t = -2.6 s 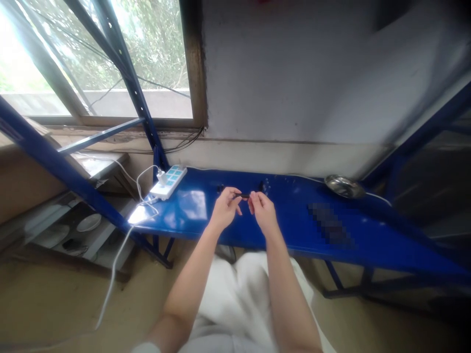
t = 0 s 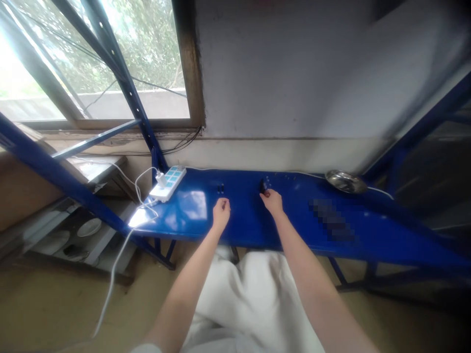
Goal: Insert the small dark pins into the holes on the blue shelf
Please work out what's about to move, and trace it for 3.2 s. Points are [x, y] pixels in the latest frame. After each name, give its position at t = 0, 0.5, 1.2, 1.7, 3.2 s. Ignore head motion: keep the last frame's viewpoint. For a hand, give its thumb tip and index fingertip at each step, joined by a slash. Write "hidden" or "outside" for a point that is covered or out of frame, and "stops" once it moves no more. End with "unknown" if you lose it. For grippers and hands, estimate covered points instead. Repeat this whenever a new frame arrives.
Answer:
small dark cap: [225, 204] [225, 205] [226, 205] [226, 201] [237, 178]
left hand: [229, 201]/[229, 201] [229, 204]/[231, 205] [228, 205]/[230, 205] [227, 205]/[229, 200] [237, 180]/[241, 177]

